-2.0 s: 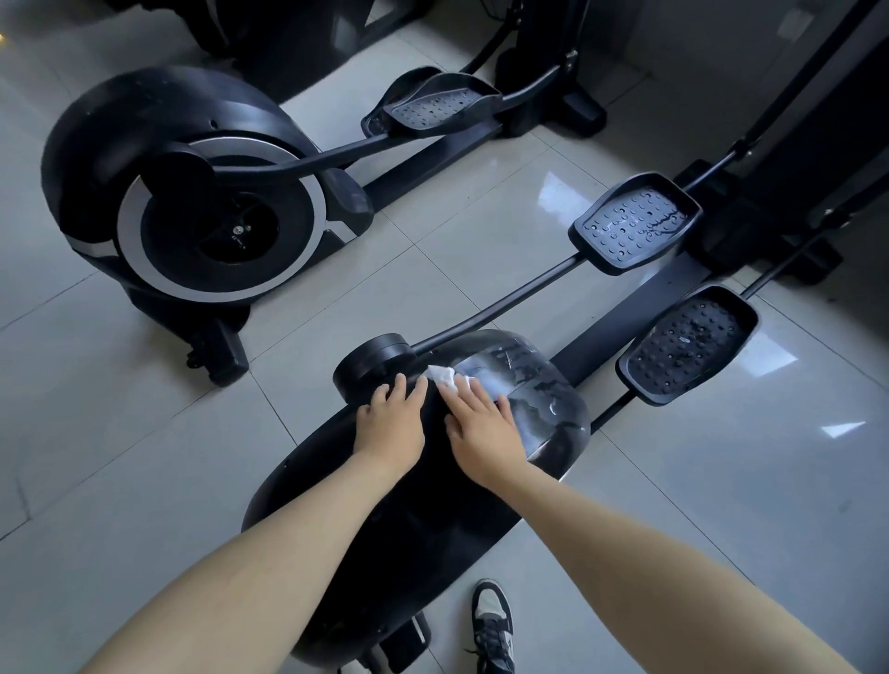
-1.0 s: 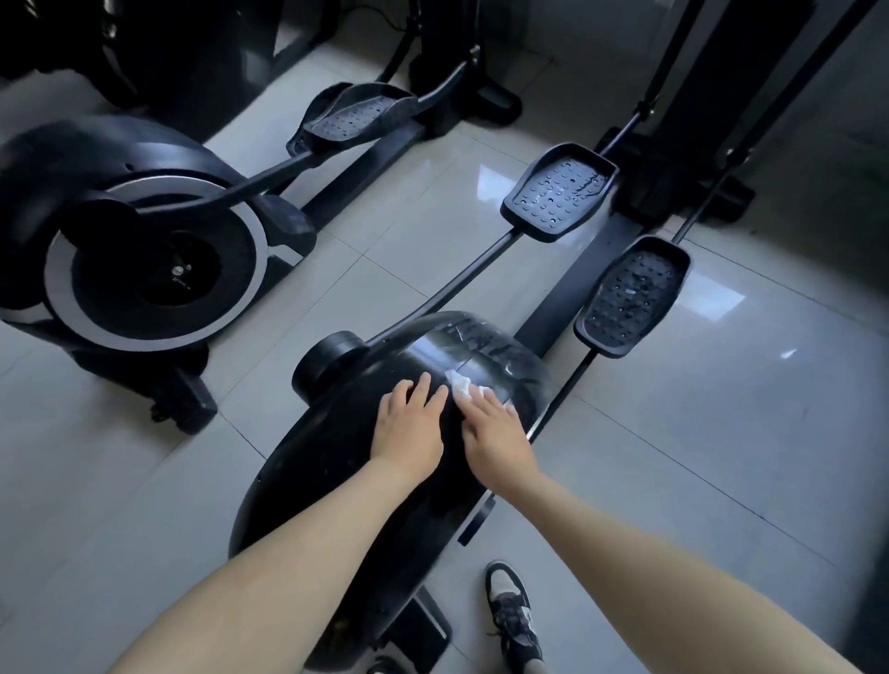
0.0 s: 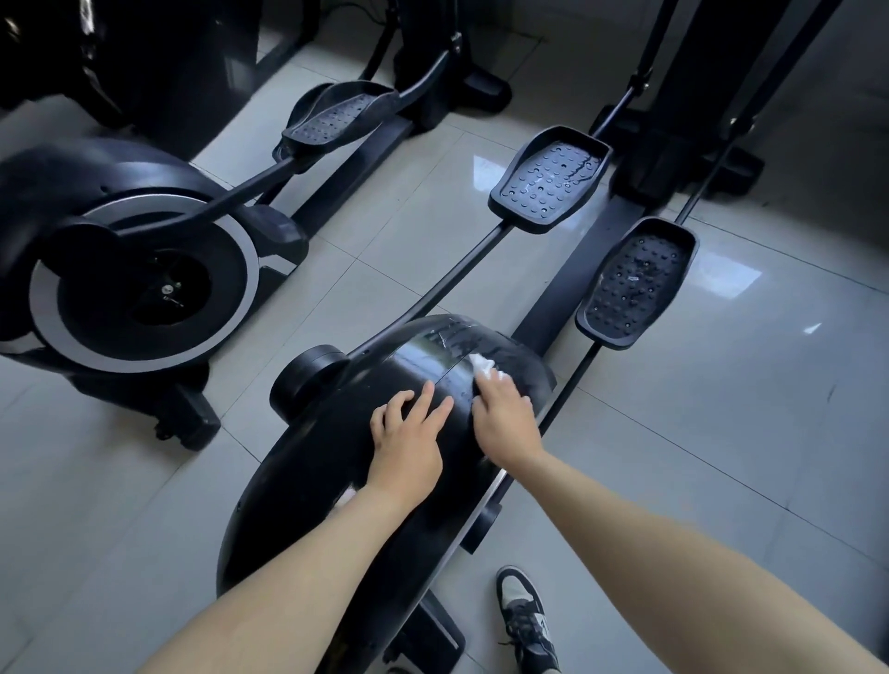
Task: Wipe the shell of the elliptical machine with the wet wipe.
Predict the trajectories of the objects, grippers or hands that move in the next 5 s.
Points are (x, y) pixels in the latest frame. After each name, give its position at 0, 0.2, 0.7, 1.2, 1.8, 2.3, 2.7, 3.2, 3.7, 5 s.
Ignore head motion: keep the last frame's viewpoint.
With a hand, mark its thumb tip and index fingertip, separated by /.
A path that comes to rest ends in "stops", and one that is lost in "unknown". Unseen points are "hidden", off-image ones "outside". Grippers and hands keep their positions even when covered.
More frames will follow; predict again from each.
white wet wipe: (483, 367) (461, 374) (440, 390) (413, 333) (425, 319) (446, 313) (390, 341) (382, 349) (376, 377) (361, 364)
white wet wipe: hidden hidden (436, 459) (437, 368) (438, 366) (417, 384) (399, 400) (388, 405) (391, 459) (384, 463)
left hand: (417, 437)/(444, 392) (417, 438)/(445, 391) (415, 422)/(422, 383) (418, 353)/(423, 330) (424, 367)/(405, 355) (389, 396)/(374, 365) (386, 403)/(363, 380) (369, 419)/(346, 385) (373, 469)/(351, 431) (368, 468)/(337, 442)
right hand: (485, 400)/(475, 374) (483, 411)/(459, 404) (463, 403)/(442, 371) (423, 339)/(413, 340) (443, 331)/(421, 332) (458, 331)/(440, 322) (416, 360)/(385, 341) (413, 370)/(382, 351) (408, 406)/(380, 380) (382, 385)/(356, 359)

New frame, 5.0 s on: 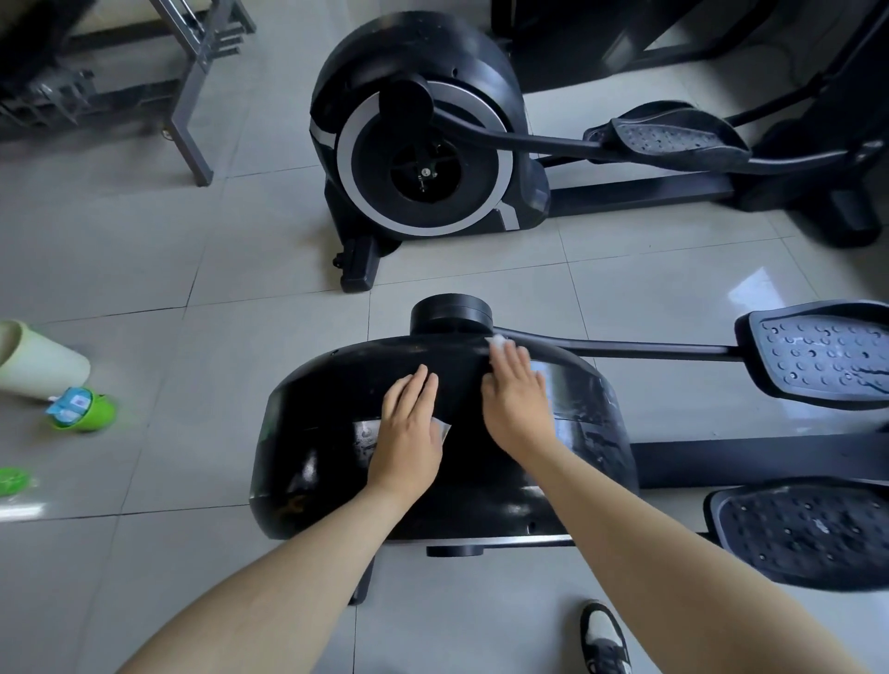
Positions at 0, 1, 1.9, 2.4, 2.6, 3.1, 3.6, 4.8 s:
white wet wipe: (499, 345) (498, 414) (437, 413) (409, 379) (444, 381) (413, 396) (429, 399) (572, 474)
white wet wipe: (442, 429) (446, 481) (418, 490) (404, 479) hidden hidden hidden hidden
left hand: (429, 420)/(428, 379) (428, 469)/(443, 424) (422, 423)/(430, 415) (397, 434)/(399, 394) (405, 433)/(403, 393) (369, 441)/(367, 403) (392, 452)/(388, 406) (460, 490)/(447, 439)
right hand: (498, 374)/(499, 336) (469, 454)/(478, 412) (437, 427)/(441, 405) (416, 395)/(410, 362) (454, 408)/(451, 364) (432, 416)/(418, 367) (444, 424)/(437, 375) (596, 522)/(571, 465)

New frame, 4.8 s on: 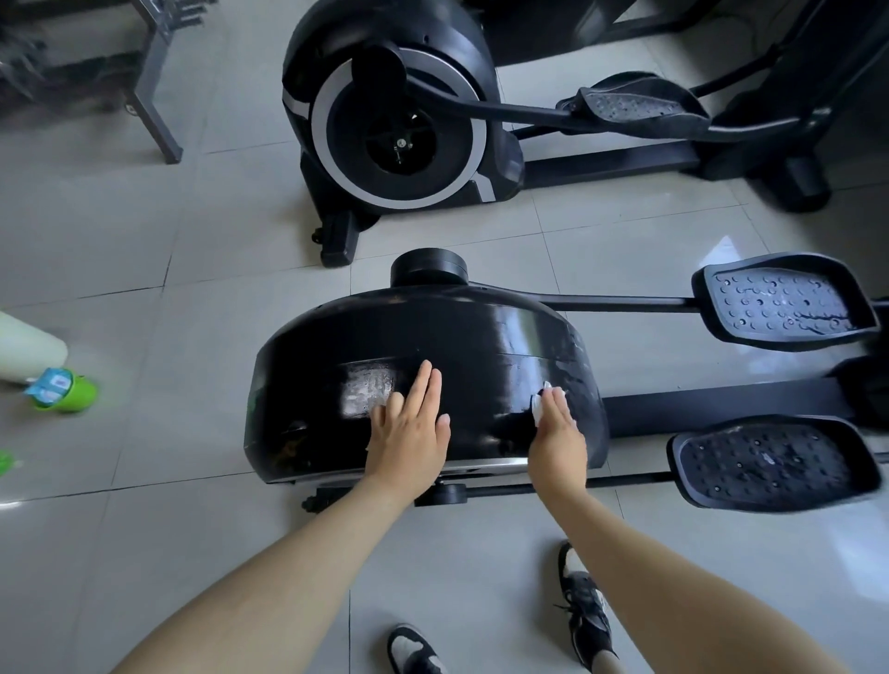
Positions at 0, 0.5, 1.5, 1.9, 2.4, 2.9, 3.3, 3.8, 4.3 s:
white wet wipe: (540, 403) (402, 372) (415, 392) (333, 389) (429, 389) (556, 409) (480, 409) (507, 408) (583, 407)
white wet wipe: hidden (343, 402) hidden hidden (323, 434) (369, 438) (363, 449) (399, 443) (445, 428)
left hand: (440, 417)/(427, 376) (405, 435)/(379, 393) (367, 447)/(326, 398) (338, 457)/(304, 407) (417, 436)/(399, 375) (464, 434)/(440, 378) (449, 448)/(416, 385) (488, 444)/(468, 381) (529, 440)/(515, 378)
right hand: (561, 441)/(539, 395) (422, 384)/(399, 351) (440, 414)/(430, 361) (333, 423)/(311, 380) (446, 412)/(438, 365) (568, 426)/(565, 388) (505, 435)/(485, 383) (529, 433)/(512, 390) (591, 418)/(581, 389)

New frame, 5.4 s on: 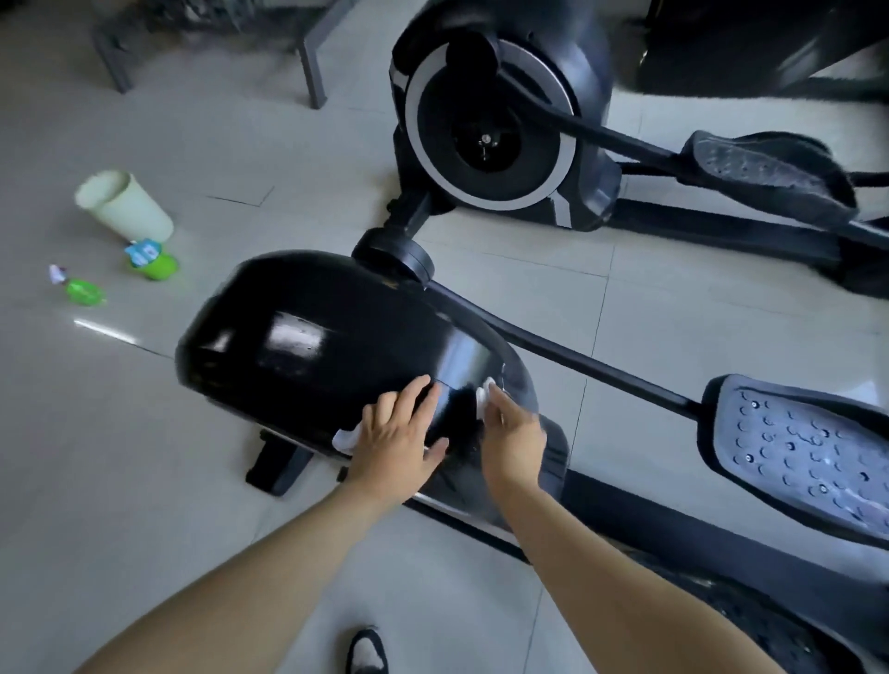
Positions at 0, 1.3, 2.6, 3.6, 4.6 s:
white wet wipe: (485, 397) (514, 375) (464, 377) (478, 375) (500, 449)
white wet wipe: (347, 439) (416, 432) (384, 468) (385, 476) hidden
left hand: (440, 443)/(429, 388) (489, 420)/(477, 381) (446, 433)/(436, 400) (451, 443)/(434, 407) (415, 472)/(413, 447)
right hand: (492, 402)/(482, 387) (522, 386)/(513, 369) (478, 380)/(463, 365) (492, 384)/(478, 365) (499, 448)/(504, 455)

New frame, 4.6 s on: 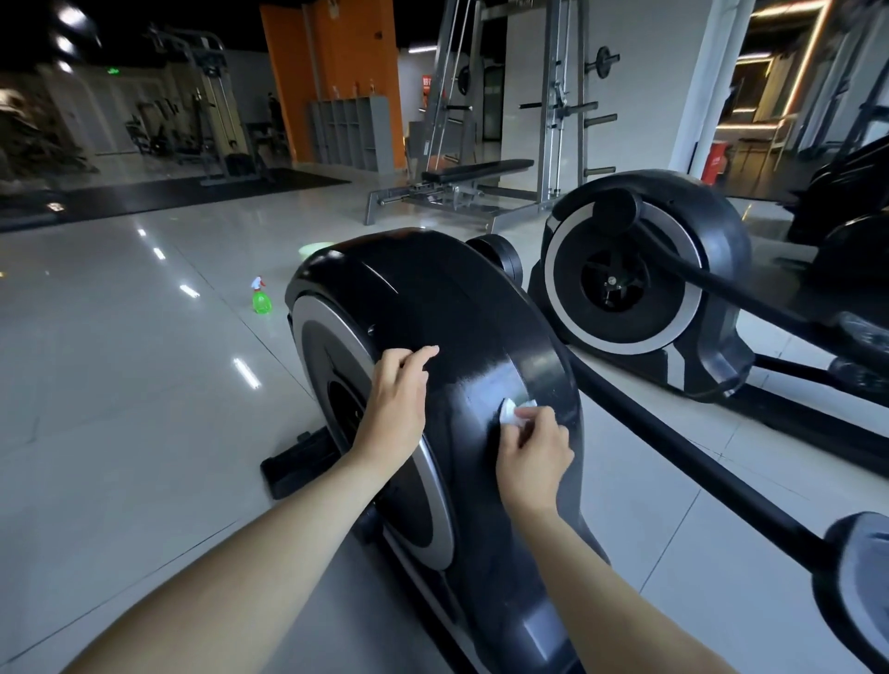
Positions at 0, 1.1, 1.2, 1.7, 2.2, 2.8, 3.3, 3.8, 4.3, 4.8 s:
white wet wipe: (515, 413) (546, 440) (551, 449) (568, 418) (561, 382) (578, 455) (594, 488) (595, 475) (581, 483) (606, 495)
white wet wipe: hidden (397, 437) (410, 435) (413, 433) (431, 432) (433, 426) (532, 549) (530, 534) (517, 536) (537, 552)
left hand: (418, 378)/(429, 350) (479, 412)/(475, 367) (496, 420)/(497, 373) (499, 429)/(499, 378) (520, 441)/(525, 393) (528, 434)/(536, 398) (587, 493)/(585, 498) (548, 453)/(558, 465) (531, 444)/(535, 447) (602, 494)/(609, 487)
right hand: (515, 413)/(517, 419) (550, 443)/(550, 446) (553, 449)/(554, 456) (575, 428)/(568, 425) (570, 390)/(564, 384) (583, 464)/(578, 463) (600, 491)/(591, 494) (628, 502)/(616, 491) (656, 504)/(639, 492) (624, 479)/(629, 468)

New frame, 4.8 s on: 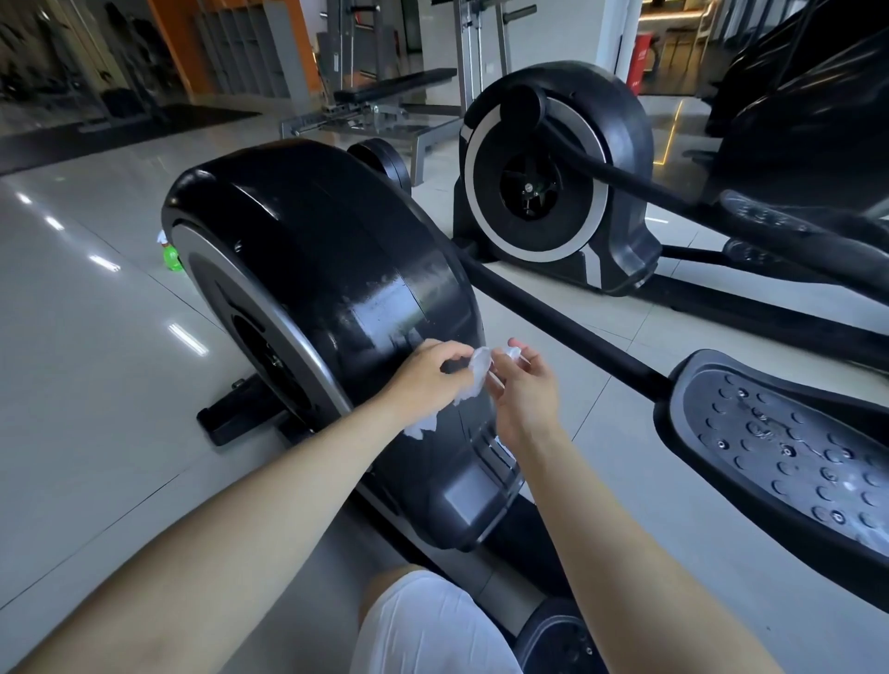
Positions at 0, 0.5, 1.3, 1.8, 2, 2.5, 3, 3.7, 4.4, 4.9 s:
white wet wipe: (481, 368) (496, 372) (480, 381) (481, 386) (483, 387) (484, 388) (479, 383) (471, 389) (466, 373) (436, 302)
white wet wipe: (421, 425) (442, 422) (441, 431) (442, 430) (442, 429) (421, 440) (436, 435) (422, 430) (416, 432) hidden
left hand: (474, 367)/(482, 360) (499, 365)/(489, 360) (459, 367)/(462, 359) (480, 370)/(461, 368) (474, 369)/(464, 366) (453, 375)/(452, 362) (489, 372)/(485, 378) (449, 347)/(452, 372) (464, 368)/(467, 372) (404, 352)/(405, 303)
right hand: (496, 352)/(503, 343) (509, 340)/(508, 343) (505, 381)/(504, 362) (506, 386)/(502, 364) (511, 382)/(500, 364) (518, 372)/(504, 351) (494, 367)/(491, 361) (498, 366)/(487, 369) (457, 363)/(458, 362) (427, 321)/(414, 302)

